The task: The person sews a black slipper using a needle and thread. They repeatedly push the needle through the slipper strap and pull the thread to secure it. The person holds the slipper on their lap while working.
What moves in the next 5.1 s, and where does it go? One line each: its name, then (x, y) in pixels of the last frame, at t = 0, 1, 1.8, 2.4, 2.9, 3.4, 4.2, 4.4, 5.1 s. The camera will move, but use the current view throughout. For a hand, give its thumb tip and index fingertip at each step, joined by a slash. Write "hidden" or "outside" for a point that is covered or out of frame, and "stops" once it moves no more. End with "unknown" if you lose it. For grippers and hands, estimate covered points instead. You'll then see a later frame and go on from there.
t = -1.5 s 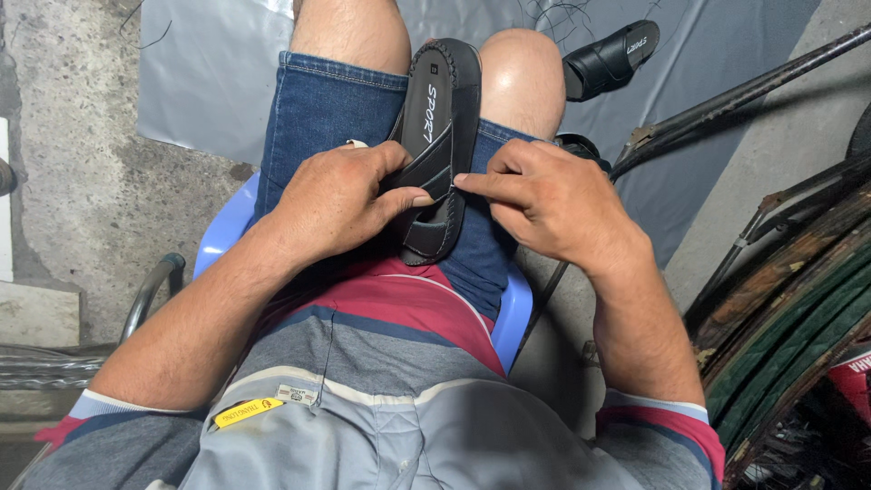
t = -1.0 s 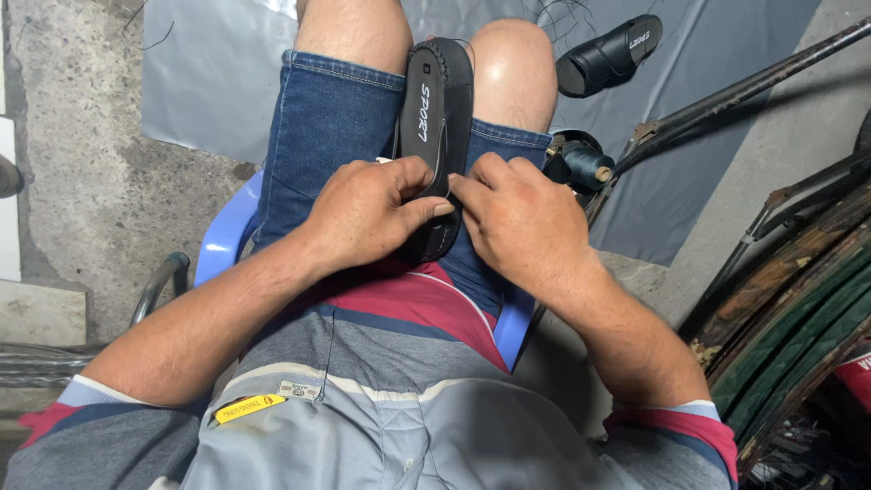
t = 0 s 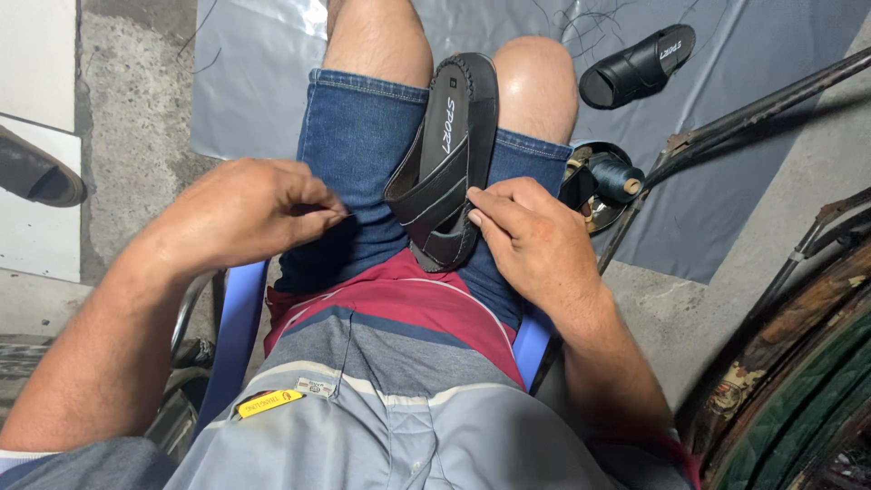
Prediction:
brass-handled sewing awl: (471, 203) (472, 203) (521, 224) hidden hidden (518, 204) (520, 211) (519, 209) (520, 219)
left hand: (336, 220)/(340, 214) (420, 193)/(425, 170) (464, 207)/(465, 204) (426, 252)/(429, 248) (357, 208)/(375, 184) outside (341, 154)/(365, 185) (357, 87)/(401, 109) (435, 188)/(444, 171)
right hand: (477, 211)/(470, 199) (492, 226)/(475, 200) (489, 216)/(491, 187) (587, 245)/(577, 241) (515, 217)/(516, 196) (488, 192)/(484, 186) (489, 187)/(490, 180) (488, 188)/(487, 182) (484, 193)/(482, 188)

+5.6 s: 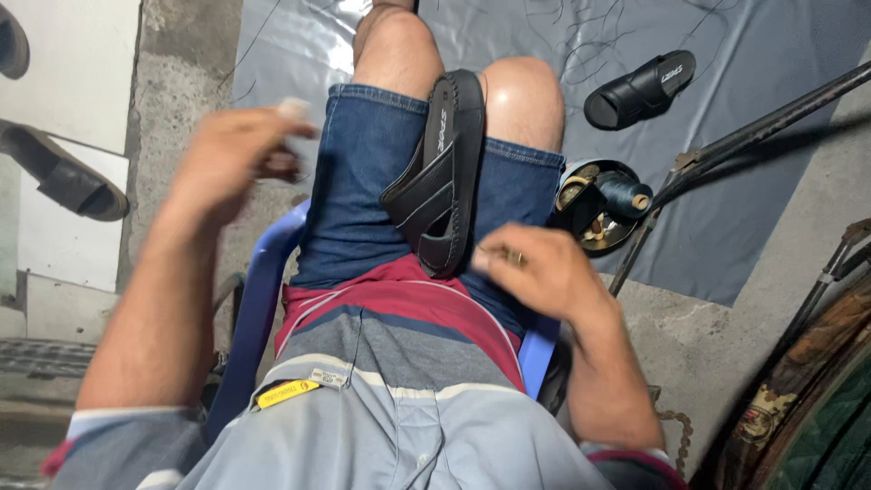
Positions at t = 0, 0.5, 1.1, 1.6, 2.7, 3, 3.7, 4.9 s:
black SPORT slipper: (445, 174) (450, 175) (448, 170) (447, 171) (452, 157) (450, 155) (452, 151) (445, 164)
brass-handled sewing awl: (510, 255) (480, 210) (459, 193) (457, 194) hidden hidden hidden hidden
left hand: (307, 121)/(316, 147) (427, 210)/(431, 180) (418, 203)/(417, 196) (418, 203)/(414, 200) (443, 232)/(458, 211) (441, 232)/(454, 213) (443, 234)/(455, 213) (430, 240)/(444, 230)
right hand: (483, 263)/(480, 248) (511, 226)/(483, 204) (500, 200)/(461, 188) (498, 204)/(461, 189) (501, 214)/(475, 200) (497, 217)/(466, 198) (483, 203)/(467, 199) (462, 214)/(462, 202)

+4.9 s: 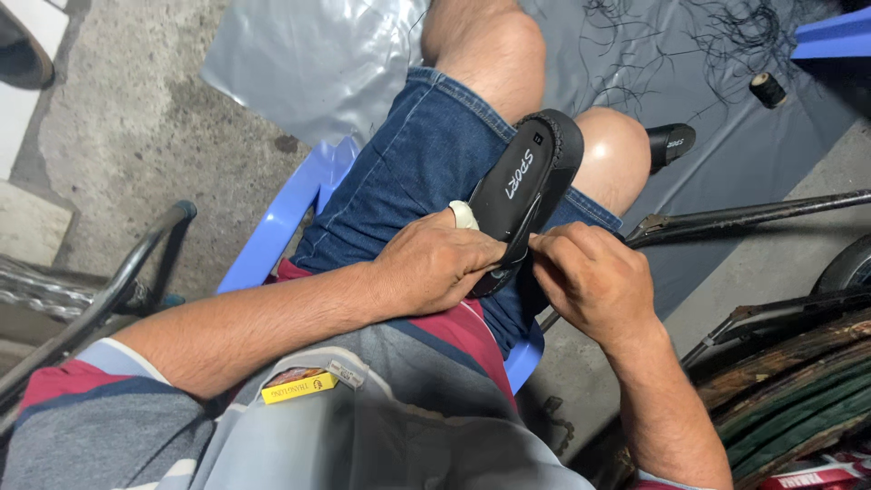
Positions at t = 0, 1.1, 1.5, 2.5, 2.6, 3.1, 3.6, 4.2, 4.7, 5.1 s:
black SPORT slipper: (524, 195) (543, 201) (550, 206) (561, 212) (556, 215) (552, 219) stops
brass-handled sewing awl: hidden hidden hidden (582, 279) (558, 281) (824, 361) (592, 265) (589, 278) (594, 298) (556, 252)
dark sewing thread: hidden hidden hidden (543, 257) (535, 260) (526, 242) (574, 251) (549, 248) (548, 259) hidden
left hand: (484, 268)/(502, 262) (508, 213)/(517, 187) (508, 226)/(536, 200) (530, 272)/(537, 270) (527, 270)/(535, 269) (515, 258)/(534, 233) (485, 191)/(493, 205) (508, 229)/(525, 202) (439, 140)/(444, 138) (516, 249)/(537, 186)
right hand: (531, 256)/(537, 246) (558, 255)/(555, 237) (570, 268)/(557, 242) (557, 267)/(564, 258) (543, 270)/(551, 261) (815, 330)/(826, 322) (572, 244)/(572, 240) (565, 252)/(565, 245) (568, 279)/(570, 260) (587, 277)/(565, 252)

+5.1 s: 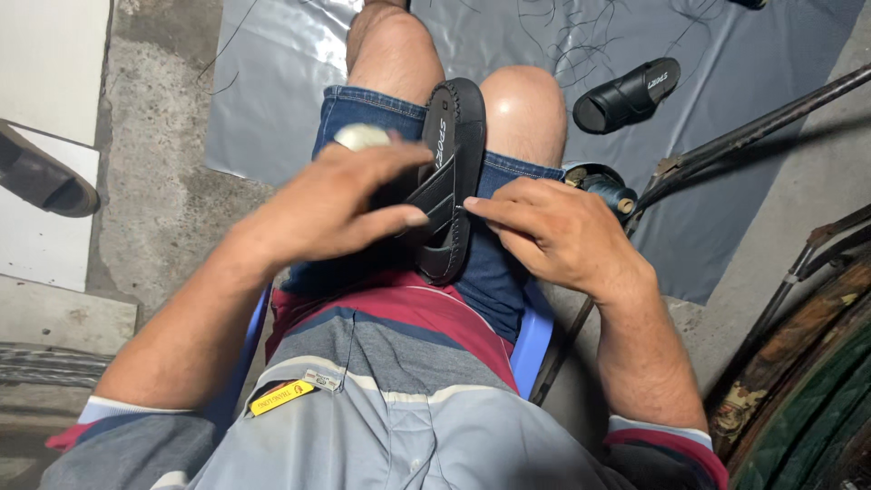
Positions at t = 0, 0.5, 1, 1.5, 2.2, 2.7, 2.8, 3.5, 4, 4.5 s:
brass-handled sewing awl: (464, 207) (458, 204) (459, 204) (460, 204) hidden hidden hidden (460, 211) (497, 221) (538, 232)
left hand: (415, 212)/(423, 152) (427, 211)/(420, 204) (450, 226)/(448, 218) (369, 211)/(373, 205) (426, 199)/(427, 174) (407, 206)/(412, 167) (414, 209)/(414, 180) (415, 203)/(419, 186) (428, 201)/(457, 168) (461, 202)/(459, 196)
right hand: (504, 222)/(470, 203) (493, 215)/(467, 204) (463, 212)/(470, 212) (469, 214)/(463, 205) (468, 221)/(459, 203) (473, 226)/(460, 210) (457, 212)/(455, 203) (466, 224)/(457, 204) (548, 230)/(523, 191) (509, 241)/(509, 175)

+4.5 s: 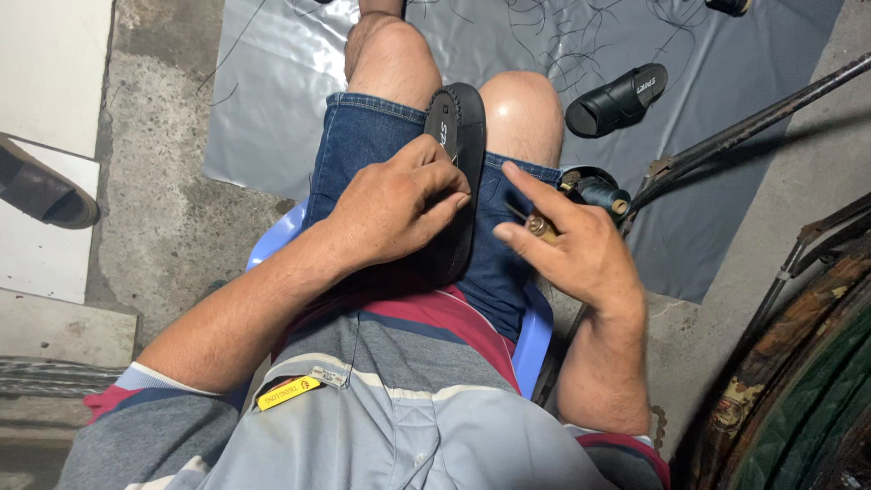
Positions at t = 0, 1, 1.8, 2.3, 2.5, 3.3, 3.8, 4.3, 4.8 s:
brass-handled sewing awl: (539, 226) hidden (515, 211) (512, 216) (511, 213) (468, 199) (463, 199) hidden hidden
dark sewing thread: (485, 204) hidden (480, 189) (472, 190) (473, 189) hidden hidden hidden hidden
left hand: (464, 198)/(462, 193) (441, 230)/(444, 220) (273, 90)/(275, 101) (436, 182)/(443, 164) (428, 179)/(440, 164) (435, 211)/(426, 198) (431, 200)/(423, 195) (437, 208)/(429, 200) (454, 245)/(468, 216)

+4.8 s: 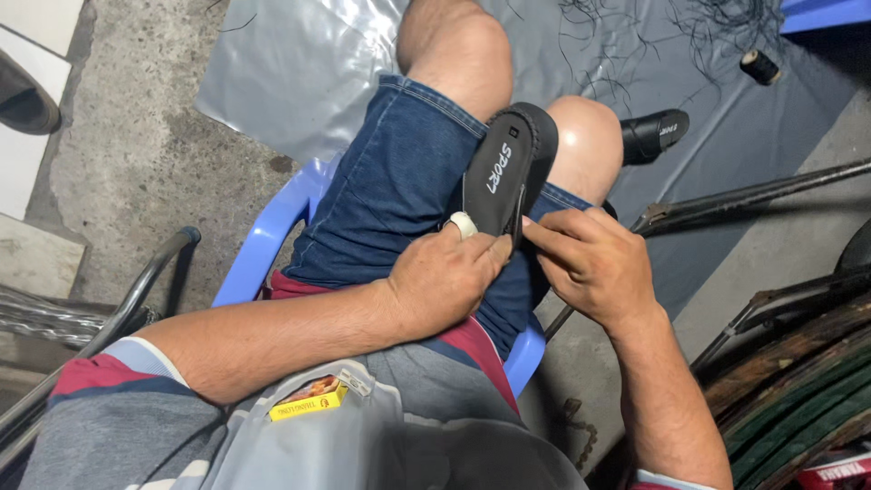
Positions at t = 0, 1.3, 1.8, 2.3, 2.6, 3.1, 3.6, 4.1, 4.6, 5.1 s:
black SPORT slipper: (504, 180) (508, 187) (505, 181) (500, 188) (508, 182) (512, 183) (524, 168) (512, 196) (518, 204) (503, 201)
brass-handled sewing awl: hidden hidden hidden hidden hidden hidden hidden (558, 256) (792, 322) (561, 252)
dark sewing thread: hidden hidden hidden hidden hidden hidden hidden (528, 229) (562, 230) (527, 228)
left hand: (484, 267)/(508, 242) (487, 269)/(508, 246) (474, 254)/(490, 237) (429, 218)/(435, 221) (483, 190)/(493, 179) (469, 206)/(542, 185) (534, 246)/(553, 222) (507, 252)/(509, 250) (481, 256)/(495, 248) (440, 204)/(447, 205)
right hand: (541, 244)/(521, 227) (523, 245)/(518, 238) (527, 241)/(518, 229) (531, 234)/(520, 218) (535, 228)/(526, 210) (551, 252)/(532, 218) (583, 283)/(573, 230) (542, 247)/(544, 242) (828, 289)/(820, 311) (532, 232)/(532, 224)

